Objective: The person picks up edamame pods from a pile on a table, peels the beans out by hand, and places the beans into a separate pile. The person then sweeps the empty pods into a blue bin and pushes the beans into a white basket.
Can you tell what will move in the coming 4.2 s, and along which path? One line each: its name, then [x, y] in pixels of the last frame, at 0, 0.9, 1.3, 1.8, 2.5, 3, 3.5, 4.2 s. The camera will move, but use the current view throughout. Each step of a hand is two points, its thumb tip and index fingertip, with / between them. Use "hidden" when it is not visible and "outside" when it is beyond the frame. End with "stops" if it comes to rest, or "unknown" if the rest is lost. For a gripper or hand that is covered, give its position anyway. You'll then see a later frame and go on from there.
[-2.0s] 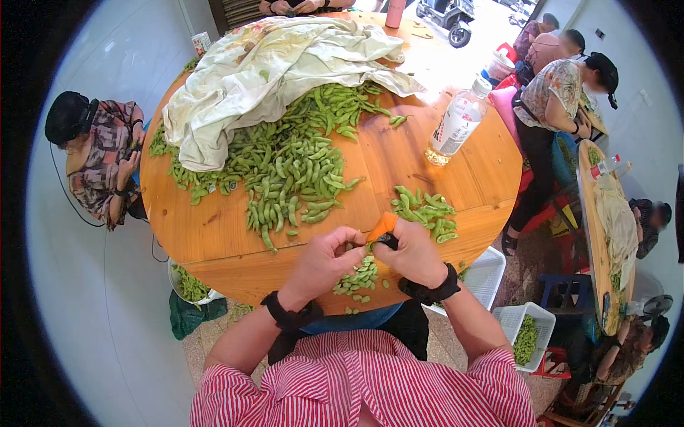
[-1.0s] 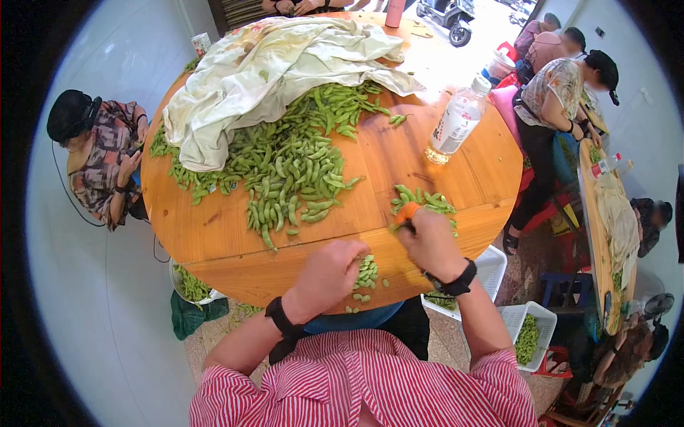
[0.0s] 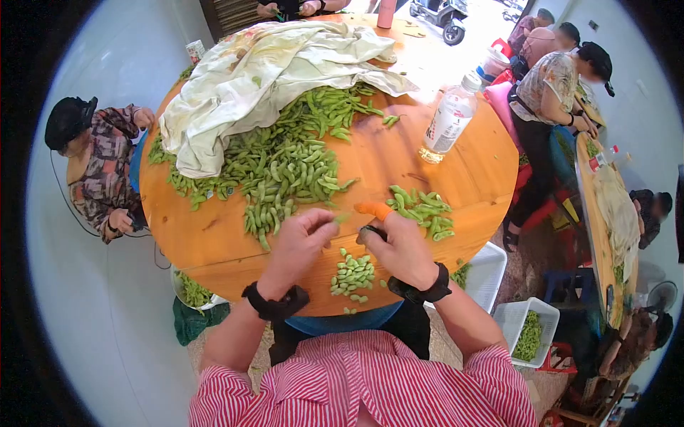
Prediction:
green edamame pod: [339, 220] [358, 237] [357, 248] [357, 237] [359, 236] [356, 234] [338, 236] [379, 220]
left hand: [335, 226]/[336, 223] [354, 248]/[348, 242] [347, 243]/[354, 252] [352, 238]/[352, 238] [357, 244]/[355, 240] [352, 237]/[353, 238] [334, 225]/[342, 236] [377, 217]/[381, 218]
right hand: [368, 232]/[365, 211] [367, 239]/[368, 230] [370, 244]/[363, 239] [370, 241]/[370, 237] [368, 236]/[368, 234] [367, 231]/[361, 233] [376, 239]/[374, 237] [383, 217]/[391, 230]

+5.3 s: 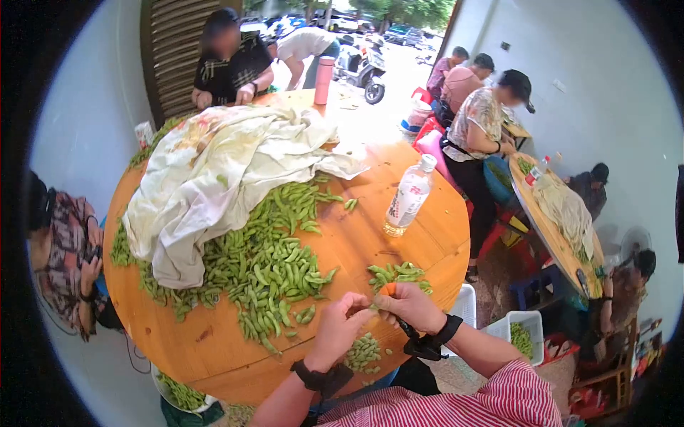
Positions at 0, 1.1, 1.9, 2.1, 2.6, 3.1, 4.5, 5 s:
right hand: [376, 298]/[380, 309] [373, 305]/[367, 307] [425, 279]/[422, 275] [436, 223]/[433, 221] [397, 202]/[394, 196] [415, 212]/[414, 212] [381, 307]/[380, 307] [380, 304]/[380, 307]

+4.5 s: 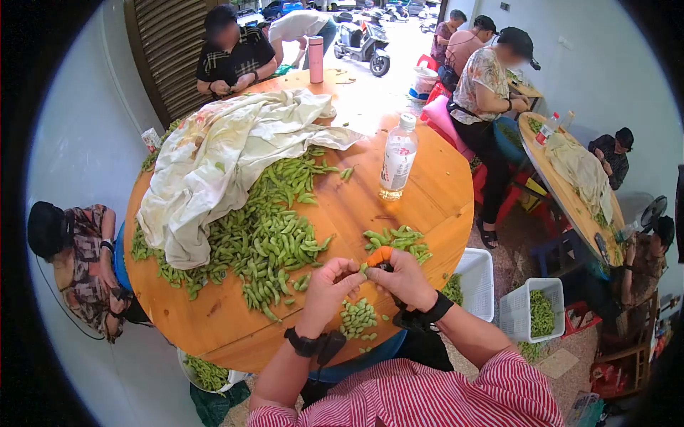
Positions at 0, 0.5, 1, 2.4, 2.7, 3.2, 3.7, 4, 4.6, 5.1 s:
left hand: [357, 272]/[357, 270] [358, 272]/[357, 272] [359, 275]/[355, 277] [367, 280]/[363, 273] [361, 274]/[359, 271] [364, 278]/[366, 278] [355, 280]/[361, 270] [362, 283]/[366, 276] [369, 254]/[367, 245] [359, 180]/[350, 170]
right hand: [368, 270]/[369, 271] [367, 268]/[368, 271] [366, 268]/[365, 268] [367, 276]/[364, 278] [368, 274]/[366, 270] [371, 281]/[377, 278] [377, 271]/[382, 267] [407, 238]/[409, 231] [399, 247]/[403, 237] [409, 265]/[404, 256]

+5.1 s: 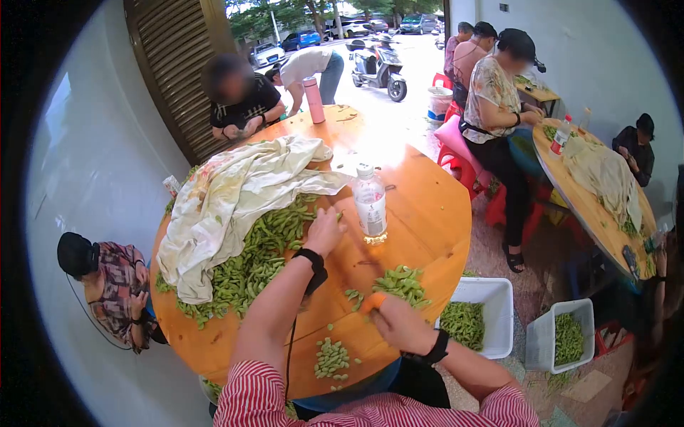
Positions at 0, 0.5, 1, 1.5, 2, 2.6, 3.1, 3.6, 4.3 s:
green edamame pod: [339, 217] [328, 240] [316, 322] [304, 356] [294, 365] [325, 372] [325, 377] [326, 375] [326, 370]
left hand: [343, 226]/[335, 216] [327, 242]/[318, 245] [311, 330]/[312, 326] [299, 365]/[301, 360] [292, 373]/[291, 368] [322, 381]/[318, 376] [314, 381]/[316, 378] [328, 382]/[322, 380] [304, 359]/[313, 358]
right hand: [372, 315]/[367, 307] [368, 319]/[363, 310] [340, 329]/[336, 321] [313, 346]/[320, 341] [304, 355]/[305, 350] [330, 373]/[331, 367] [329, 373]/[323, 370] [332, 376]/[334, 372] [328, 367]/[329, 363]

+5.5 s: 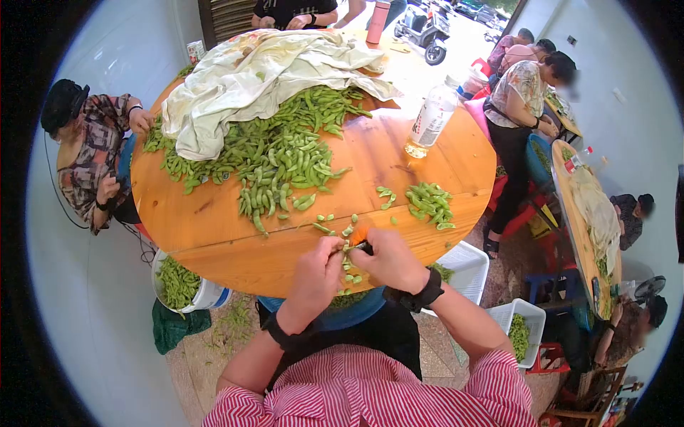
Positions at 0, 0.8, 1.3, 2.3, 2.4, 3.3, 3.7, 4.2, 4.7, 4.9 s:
green edamame pod: [347, 248] [404, 200] hidden hidden hidden hidden hidden hidden hidden hidden
green edamame pod: [322, 227] [323, 228] [314, 222] [329, 237] [328, 240] [344, 254] [346, 254] [346, 255] [342, 252] [345, 245]
left hand: [340, 253]/[343, 247] [317, 241]/[319, 224] [316, 227]/[311, 225] [325, 243]/[328, 245] [325, 248]/[327, 247] [339, 262]/[338, 260] [340, 265]/[339, 262] [345, 263]/[339, 257] [332, 245]/[337, 259] [334, 244]/[335, 257]
right hand: [354, 249]/[364, 247] [404, 203]/[414, 196] [375, 235]/[378, 229] [382, 227]/[392, 224] [397, 215]/[405, 212] [353, 259]/[349, 258] [355, 256]/[351, 250] [356, 256]/[354, 261] [352, 260]/[354, 259] [347, 253]/[360, 249]

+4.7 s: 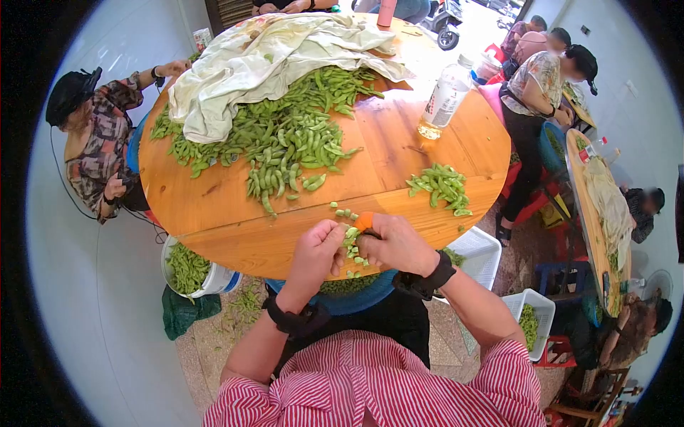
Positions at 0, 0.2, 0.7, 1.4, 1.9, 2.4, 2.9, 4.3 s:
green edamame pod: [352, 233] [355, 226] [363, 219] [393, 202] [413, 190] hidden hidden hidden
green edamame pod: [315, 184] [315, 184] [315, 184] [315, 184] [322, 182] [351, 223] [357, 240] [351, 235]
left hand: [342, 225]/[346, 240] [344, 224]/[344, 238] [340, 230]/[341, 233] [339, 228]/[343, 217] [317, 193]/[312, 185] [345, 232]/[343, 227] [351, 240]/[347, 236] [346, 234]/[350, 240]
right hand: [362, 241]/[364, 241] [357, 234]/[370, 230] [363, 223]/[377, 222] [375, 211]/[385, 212] [424, 194]/[422, 184] [366, 229]/[378, 229] [365, 240]/[372, 236] [364, 237]/[361, 239]

